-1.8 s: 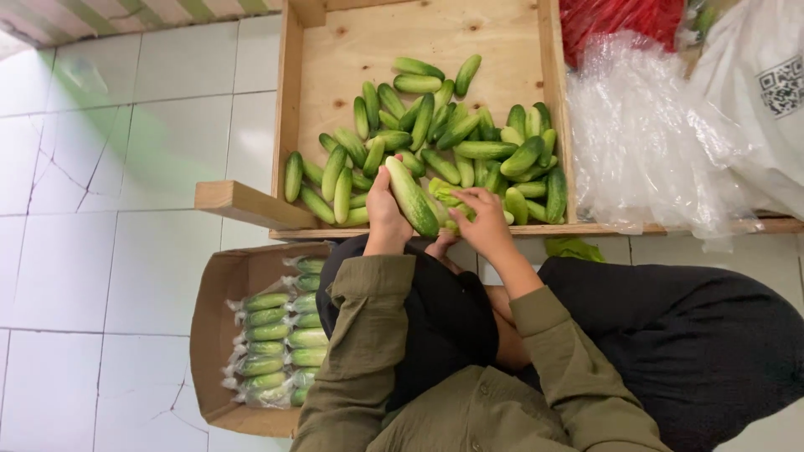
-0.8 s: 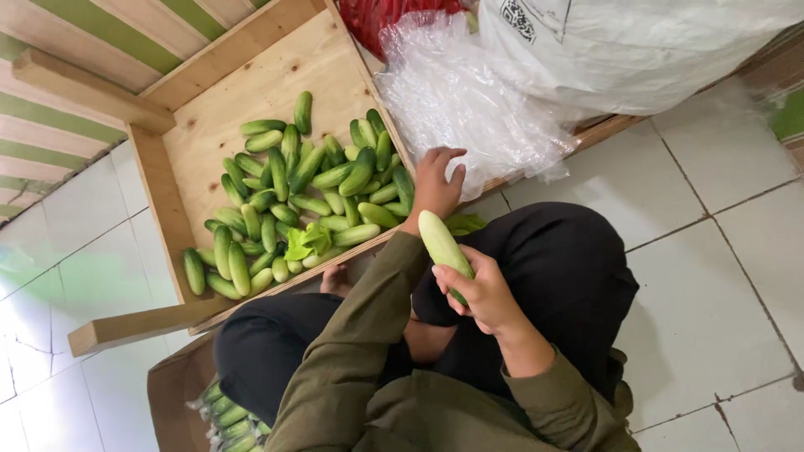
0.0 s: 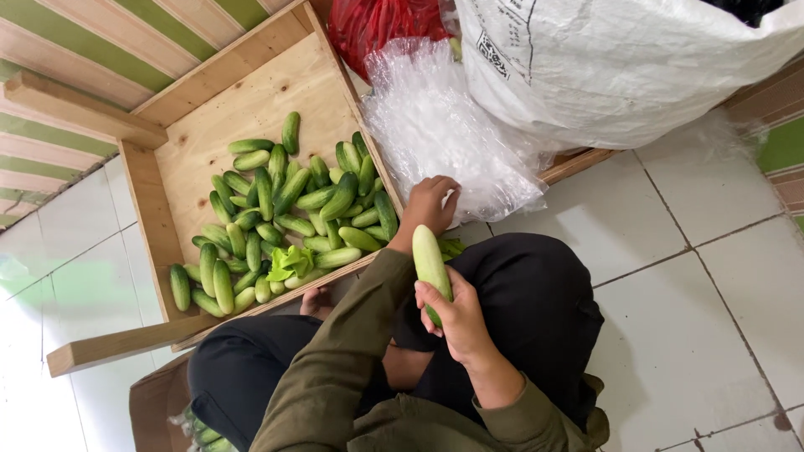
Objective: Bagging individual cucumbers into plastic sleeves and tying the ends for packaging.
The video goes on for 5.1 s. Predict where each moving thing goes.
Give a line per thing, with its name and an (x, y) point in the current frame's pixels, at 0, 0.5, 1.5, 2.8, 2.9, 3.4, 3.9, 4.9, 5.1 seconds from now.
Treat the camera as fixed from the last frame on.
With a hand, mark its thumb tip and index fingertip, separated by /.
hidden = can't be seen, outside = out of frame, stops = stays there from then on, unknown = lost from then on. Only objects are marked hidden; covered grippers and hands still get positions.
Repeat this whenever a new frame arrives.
pale green cucumber: (431, 272) (458, 259) (335, 289) (292, 320) (282, 323) (212, 331) (193, 342) (213, 322) (217, 318)
clear plastic sleeve: (446, 169) (396, 257) (274, 290) (273, 295) (271, 303) (259, 347) (215, 367) (177, 287) (200, 277)
left hand: (459, 192)/(460, 189) (378, 311)/(381, 301) (263, 287)/(264, 278) (270, 307)/(258, 293) (270, 315)/(258, 298) (262, 341)/(255, 303) (218, 345)/(203, 321) (213, 305)/(222, 292) (217, 298)/(224, 287)
right hand: (419, 282)/(420, 276) (459, 261)/(448, 254) (320, 312)/(332, 297) (303, 348)/(284, 305) (297, 348)/(270, 307) (214, 346)/(204, 309) (190, 347)/(183, 316) (247, 335)/(249, 284) (271, 329)/(270, 299)

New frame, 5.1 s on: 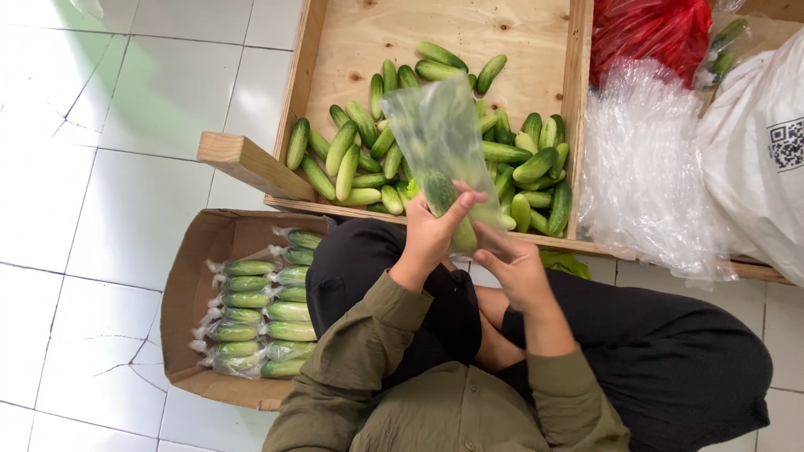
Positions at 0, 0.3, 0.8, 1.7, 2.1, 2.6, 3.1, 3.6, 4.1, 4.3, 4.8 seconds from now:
pale green cucumber: (448, 211) (455, 221) (443, 214) (491, 256) (465, 230) (455, 224) (451, 226) (444, 224) (456, 237) (457, 243) (458, 255)
clear plastic sleeve: (441, 159) (452, 172) (429, 168) (531, 221) (456, 179) (437, 175) (425, 177) (421, 177) (432, 189) (431, 201) (464, 219)
left hand: (477, 194)/(472, 186) (459, 199)/(471, 173) (440, 178)/(444, 168) (532, 247)/(537, 225) (475, 189)/(482, 186) (436, 184)/(447, 170) (424, 174)/(441, 177) (426, 173)/(441, 178) (458, 220)/(473, 184) (451, 225)/(466, 195) (476, 201)/(480, 230)
right hand: (467, 250)/(473, 221) (473, 249)/(477, 229) (497, 231)/(493, 220) (639, 184)/(625, 170) (487, 263)/(473, 223) (498, 238)/(482, 211) (485, 263)/(478, 225) (446, 263)/(437, 252) (482, 266)/(482, 251) (485, 263)/(485, 247) (501, 228)/(497, 187)

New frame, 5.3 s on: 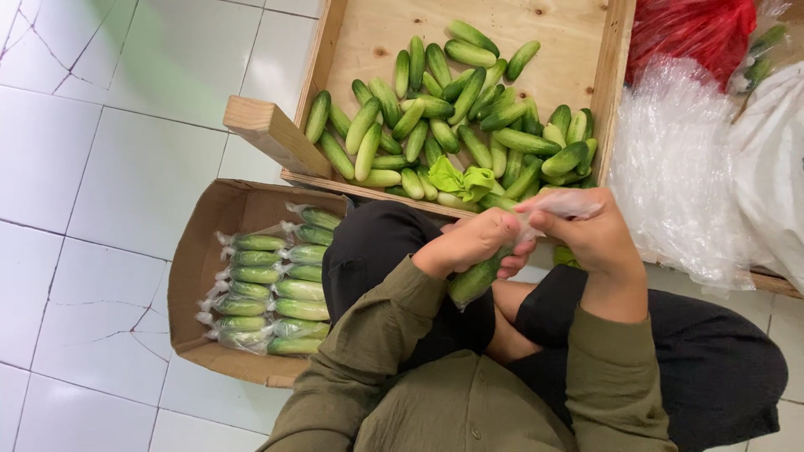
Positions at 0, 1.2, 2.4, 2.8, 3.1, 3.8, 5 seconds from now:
pale green cucumber: (479, 275) (486, 288) (592, 322) (739, 429) (614, 250) (563, 233) hidden
clear plastic sleeve: (502, 251) (514, 266) (624, 304) (740, 424) (610, 244) (556, 224) (567, 254)
left hand: (522, 217)/(516, 255) (539, 261)/(520, 278) (625, 319)/(623, 309) (753, 368)/(728, 362) (631, 242)/(611, 247) (557, 217)/(543, 222) (580, 271)/(574, 257)
right hand: (524, 218)/(521, 210) (587, 240)/(584, 247) (666, 286)/(678, 287) (643, 291)/(632, 284) (562, 244)/(562, 242) (548, 242)/(556, 237) (578, 255)/(580, 253)

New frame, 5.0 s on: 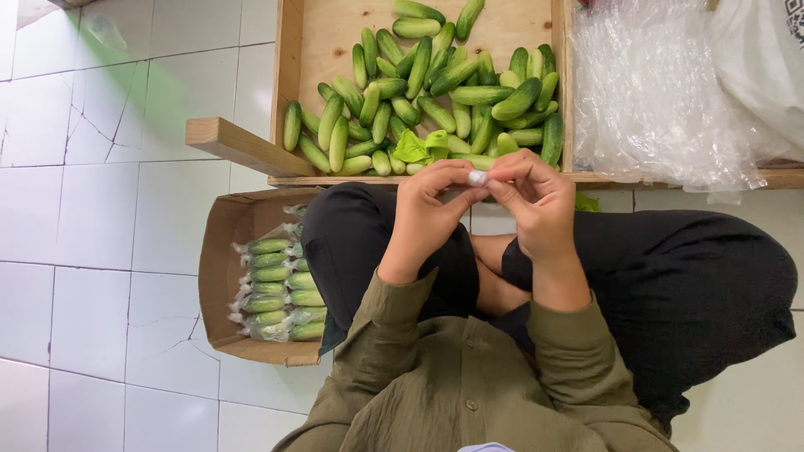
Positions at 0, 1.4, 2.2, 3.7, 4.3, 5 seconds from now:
pale green cucumber: hidden (473, 226) (469, 231) (461, 252) (461, 245) (441, 247)
clear plastic sleeve: (477, 180) (472, 210) (469, 223) (462, 245) (463, 239) (445, 244)
left hand: (492, 193)/(482, 180) (463, 182)/(469, 179) (472, 187)/(465, 173) (457, 190)/(459, 184) (474, 205)/(470, 194) (466, 199)/(472, 183)
right hand: (490, 178)/(494, 176) (477, 182)/(478, 184) (470, 189)/(474, 185) (476, 182)/(470, 182) (473, 189)/(474, 194) (493, 168)/(498, 180)

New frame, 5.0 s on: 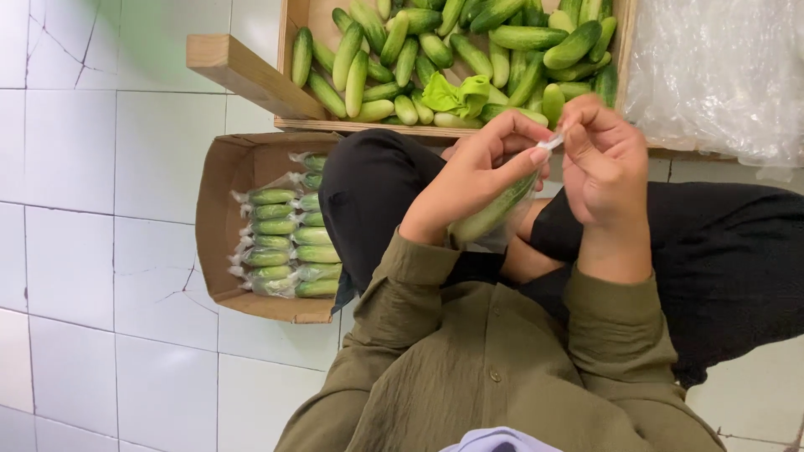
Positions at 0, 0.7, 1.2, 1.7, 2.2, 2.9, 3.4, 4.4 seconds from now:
pale green cucumber: (492, 210) (281, 202) (292, 143) (308, 165) (303, 153) (316, 149) stops
clear plastic sleeve: (499, 206) (282, 196) (289, 141) (301, 164) (296, 155) (312, 150) stops
left hand: (542, 156)/(549, 137) (211, 191)/(225, 165) (301, 161)/(292, 156) (326, 176)/(301, 170) (320, 177)/(303, 170) (325, 165)/(296, 148) (325, 163)/(297, 149) (297, 174)/(274, 159)
right hand: (570, 121)/(571, 135) (293, 201)/(282, 168) (290, 157)/(289, 128) (318, 159)/(318, 155) (314, 159)/(311, 159) (332, 179)/(331, 156) (340, 190)/(332, 166) (304, 179)/(324, 167)

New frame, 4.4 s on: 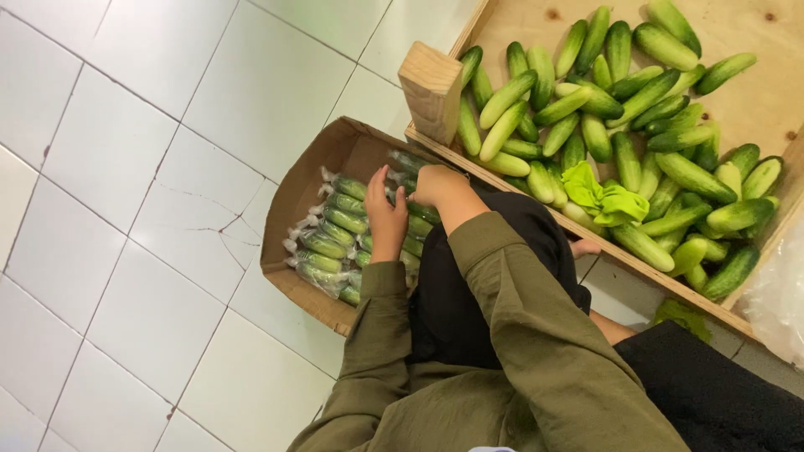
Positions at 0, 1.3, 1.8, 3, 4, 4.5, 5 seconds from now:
bright green cloth: (603, 196) (636, 229) (632, 232) (692, 195) stops
left hand: (400, 189)/(386, 166) (580, 91)/(570, 76) (608, 131)/(622, 97) (623, 177)/(615, 180) (570, 88)/(560, 79) (603, 190)/(584, 190) (562, 90)/(533, 60)
right hand: (410, 202)/(429, 195) (639, 242)/(642, 257) (618, 238)/(626, 254) (616, 202)/(652, 176) (601, 181)/(600, 177) (619, 185)/(623, 166) (602, 178)/(603, 173)

